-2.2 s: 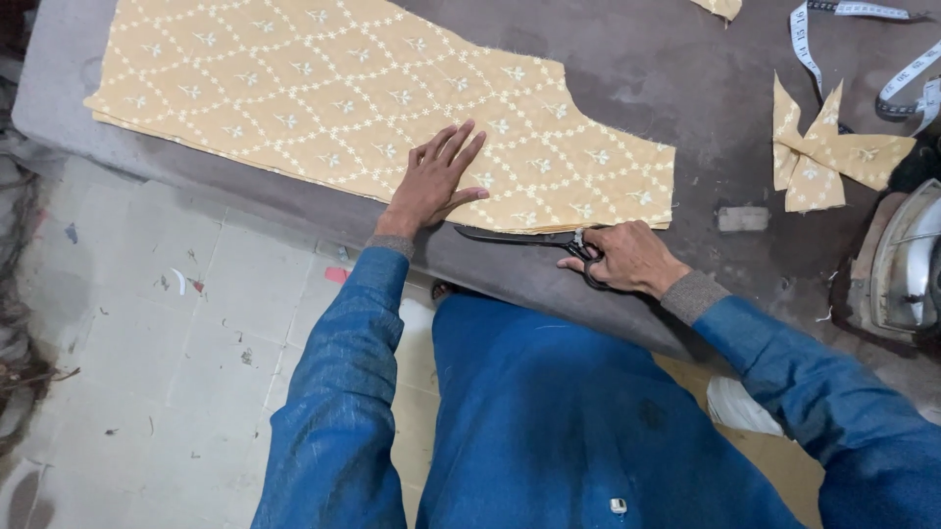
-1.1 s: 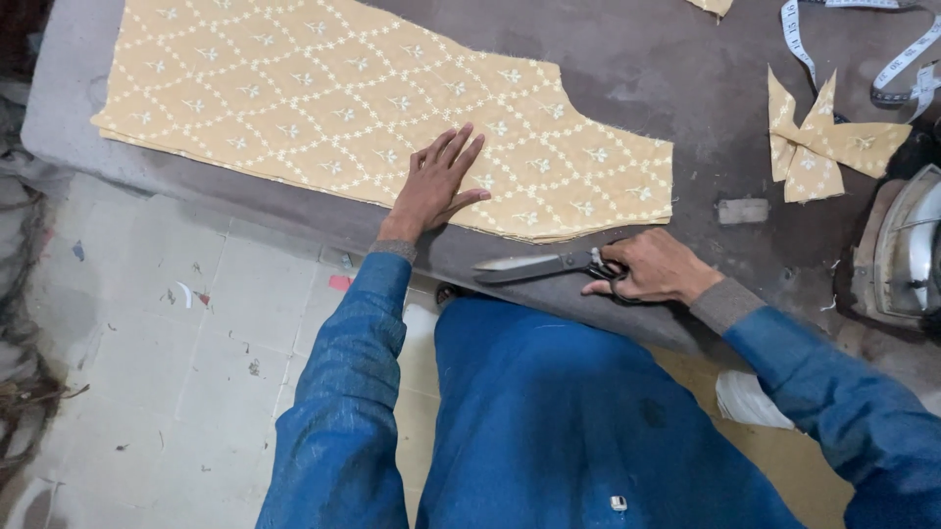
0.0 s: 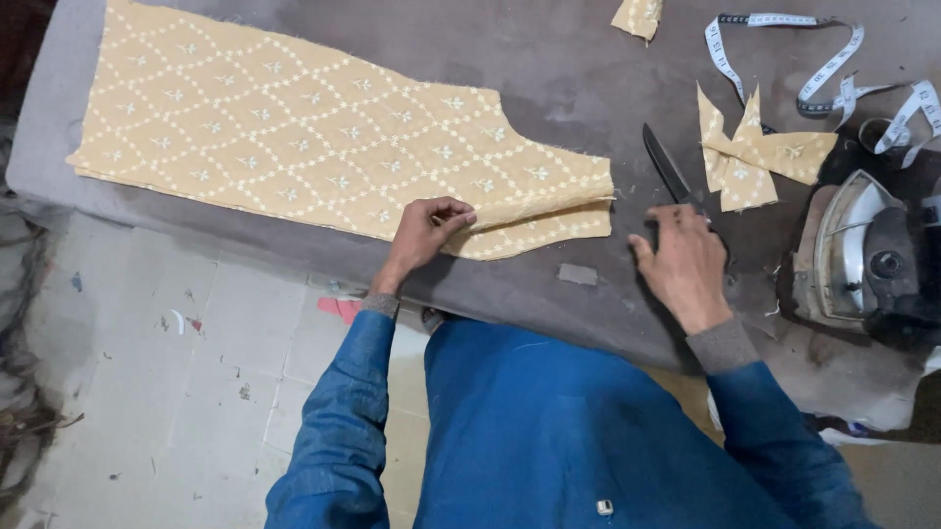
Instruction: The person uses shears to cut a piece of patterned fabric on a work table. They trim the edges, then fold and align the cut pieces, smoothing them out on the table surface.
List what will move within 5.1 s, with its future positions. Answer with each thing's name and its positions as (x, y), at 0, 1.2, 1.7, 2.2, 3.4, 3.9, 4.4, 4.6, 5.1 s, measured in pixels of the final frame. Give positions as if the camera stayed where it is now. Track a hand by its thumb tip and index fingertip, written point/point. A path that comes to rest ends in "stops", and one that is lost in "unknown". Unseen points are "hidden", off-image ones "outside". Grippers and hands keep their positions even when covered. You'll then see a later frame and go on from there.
black tailor's shears: (676, 182) (685, 204) stops
yellow patterned fabric panel: (338, 140) (322, 132) (309, 132) (294, 93) (310, 111) stops
yellow patterned fabric panel: (529, 235) hidden hidden (465, 178) stops
left hand: (475, 221)/(474, 213) (447, 247)/(455, 236) (446, 226)/(454, 227) (381, 53)/(372, 30) (478, 251)/(483, 232) (477, 264)/(481, 258) (477, 266)/(483, 254) (476, 267)/(483, 254) (454, 225)/(450, 211)
right hand: (635, 242)/(654, 219) (513, 232)/(520, 225) (534, 210)/(539, 209) (580, 224)/(586, 209) (542, 220)/(540, 217) (569, 225)/(573, 210) (583, 240)/(603, 229) (575, 245)/(592, 238) (512, 254)/(516, 241)

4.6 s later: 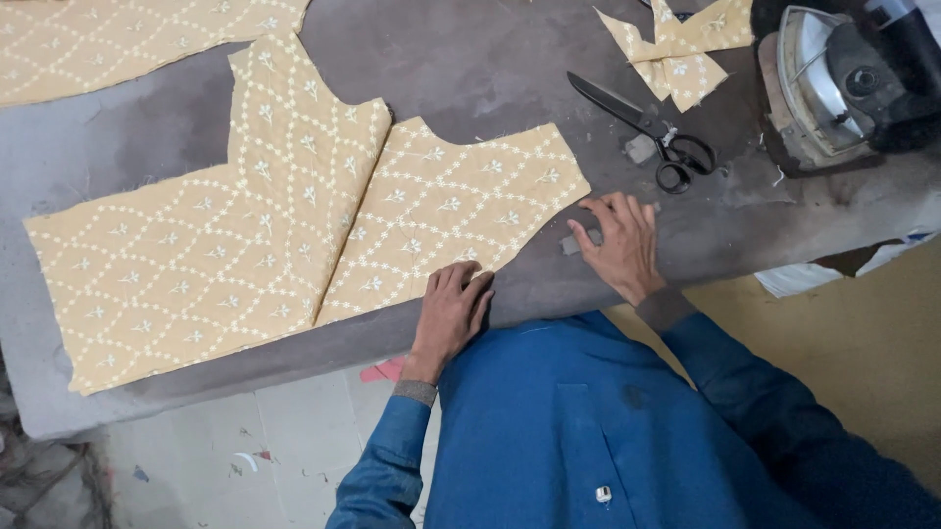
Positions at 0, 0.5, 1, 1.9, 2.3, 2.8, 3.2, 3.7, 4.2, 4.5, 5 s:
yellow patterned fabric panel: (268, 232) (268, 232) (279, 200) (294, 246) (302, 247) (308, 245) stops
left hand: (491, 293)/(491, 276) (451, 268)/(441, 257) (262, 180)/(246, 183) (449, 283)/(460, 264) (463, 290)/(474, 273) (467, 291)/(482, 279) (472, 296)/(487, 274) (475, 300)/(489, 277) (478, 292)/(481, 282) (475, 295)/(480, 283) (485, 288)/(487, 282)
right hand: (572, 224)/(583, 208) (517, 262)/(515, 248) (507, 266)/(507, 247) (545, 177)/(551, 161) (561, 174)/(565, 170) (580, 192)/(584, 184) (585, 190)/(587, 188) (590, 194)/(592, 190) (584, 191)/(598, 189) (527, 273)/(524, 247) (552, 259)/(547, 218)

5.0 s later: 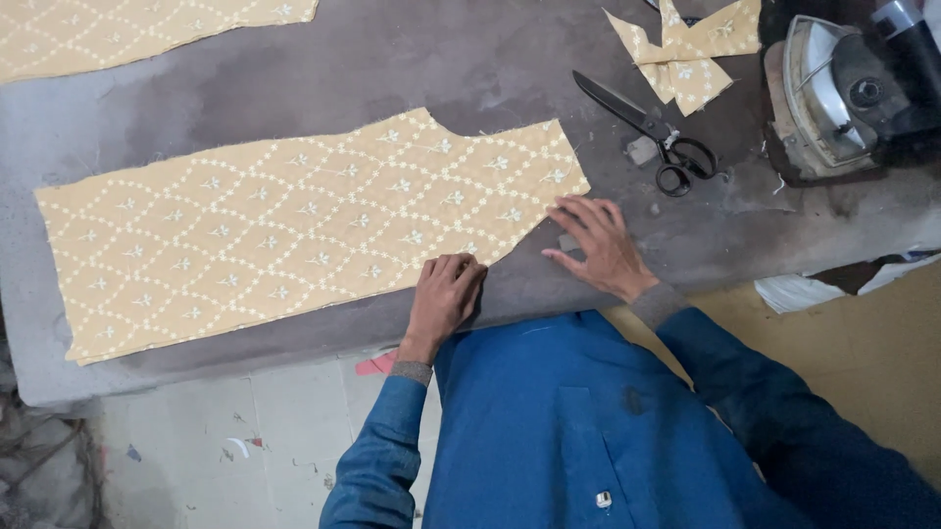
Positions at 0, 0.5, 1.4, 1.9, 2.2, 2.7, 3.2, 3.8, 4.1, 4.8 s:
yellow patterned fabric panel: (312, 223) (307, 222) (288, 227) (288, 227) (288, 227) (288, 227) (288, 227) (283, 212) (297, 119) (266, 191)
left hand: (480, 277)/(481, 271) (512, 272)/(515, 244) (462, 292)/(464, 276) (448, 300)/(461, 276) (442, 302)/(465, 277) (436, 322)/(445, 302) (433, 299)/(435, 274) (409, 217)/(412, 217) (253, 54)/(231, 36) (285, 235)/(268, 236)
right hand: (547, 252)/(544, 210) (558, 240)/(566, 203) (528, 280)/(528, 247) (512, 291)/(515, 263) (501, 302)/(492, 274) (488, 325)/(491, 297) (495, 321)/(505, 298) (519, 260)/(534, 284) (555, 191)/(576, 183) (539, 163)/(553, 164)

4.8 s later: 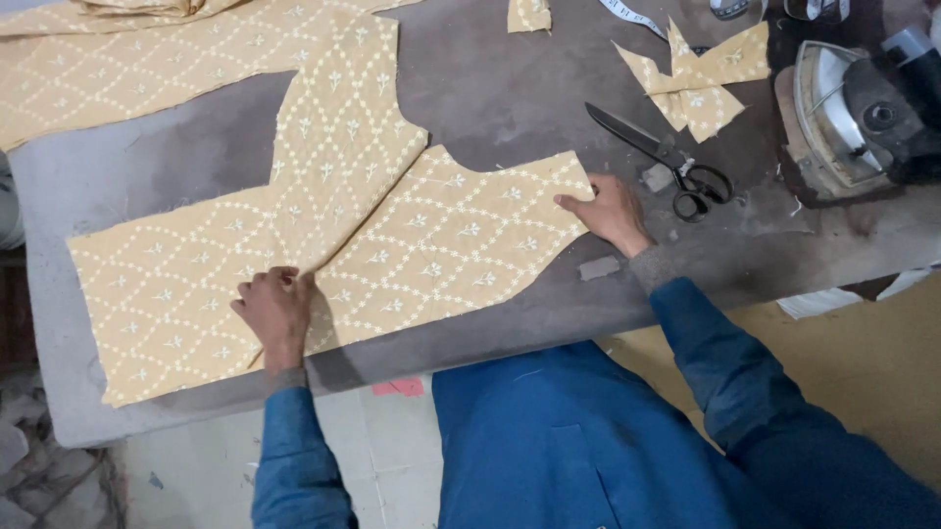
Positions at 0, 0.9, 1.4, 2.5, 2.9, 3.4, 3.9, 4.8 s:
yellow patterned fabric panel: (287, 228) (185, 170) stops
yellow patterned fabric panel: (426, 250) (396, 248) (309, 275) (343, 269) (393, 258) (413, 251) (422, 254) (451, 233)
left hand: (312, 278)/(295, 279) (302, 239)/(307, 238) (407, 249)/(420, 253) (497, 238)/(494, 239) (443, 218)/(441, 216) (367, 236)/(368, 244) (408, 200)/(401, 219) (377, 260)/(367, 250)
right hand: (559, 201)/(572, 200) (609, 181)/(617, 181) (439, 271)/(457, 266) (549, 230)/(540, 215) (655, 184)/(660, 169) (673, 153)/(678, 161) (658, 181)/(680, 150) (673, 170)/(707, 152)

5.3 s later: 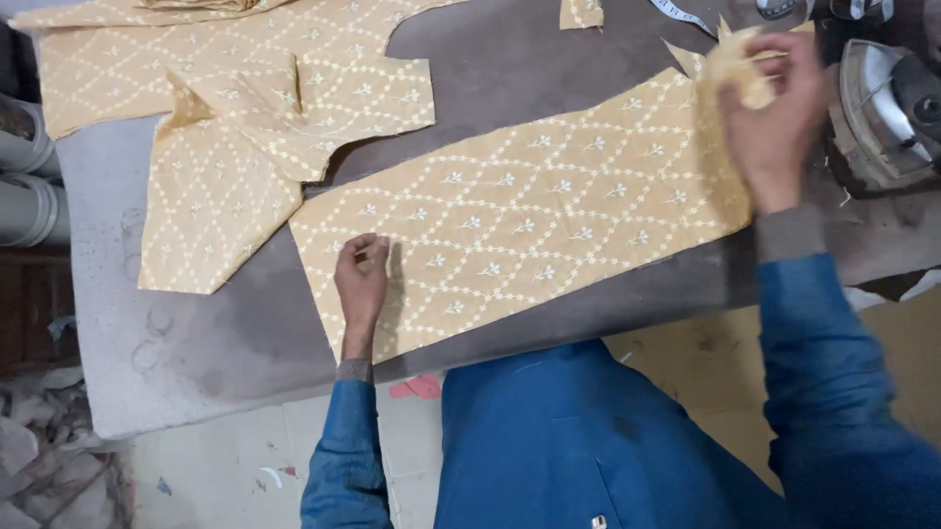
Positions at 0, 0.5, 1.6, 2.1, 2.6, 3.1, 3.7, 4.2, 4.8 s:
yellow patterned fabric panel: (537, 213) (461, 242) (449, 250) (470, 235) (463, 227) (418, 250) (351, 241) outside outside
left hand: (383, 241)/(374, 236) (411, 252)/(398, 246) (325, 306)/(289, 303) (348, 285)/(342, 298) (372, 280)/(363, 292) (360, 261)/(360, 269) (223, 221)/(245, 208) outside (181, 143)/(165, 123)
right hand: (730, 83)/(751, 46) (466, 220)/(466, 188) (524, 206)/(547, 190) (550, 178)/(563, 177) (567, 187)/(574, 186) (422, 212)/(421, 188) (342, 197)/(327, 196) outside (285, 151)/(273, 137)

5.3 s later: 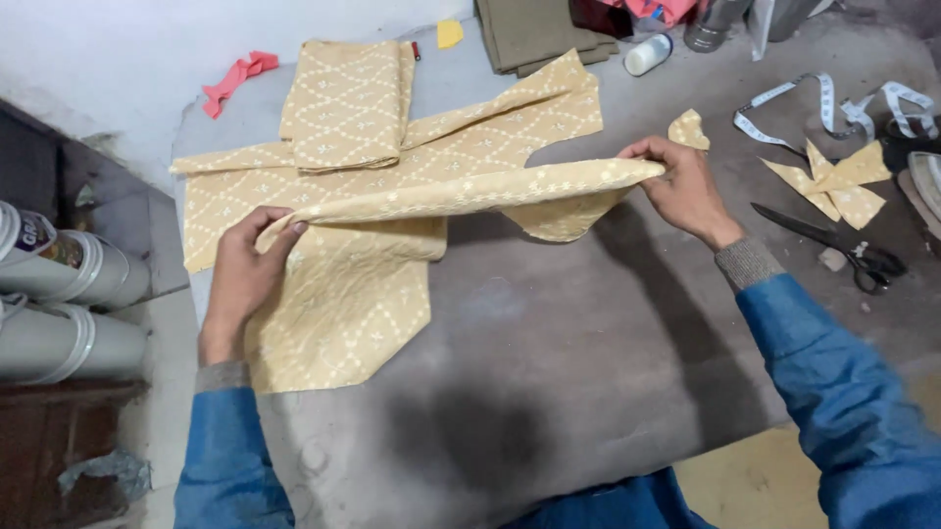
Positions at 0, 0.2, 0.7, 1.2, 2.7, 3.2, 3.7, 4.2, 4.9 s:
yellow patterned fabric panel: (419, 228) (439, 233) (601, 119) hidden (669, 131) stops
long yellow patterned fabric panel: (412, 159) (412, 159) (412, 159) (412, 159) (489, 305) (508, 327) (458, 208) (491, 343) (525, 361)
left hand: (306, 229)/(302, 219) (290, 227)/(291, 245) (485, 124)/(484, 132) (465, 133)/(454, 111) (311, 339)/(306, 316) (309, 306)/(305, 298) (139, 276)/(142, 249) (326, 487)/(326, 471) (300, 498)/(276, 509)
right hand: (633, 173)/(621, 155) (675, 169)/(651, 159) (773, 17)/outside unknown

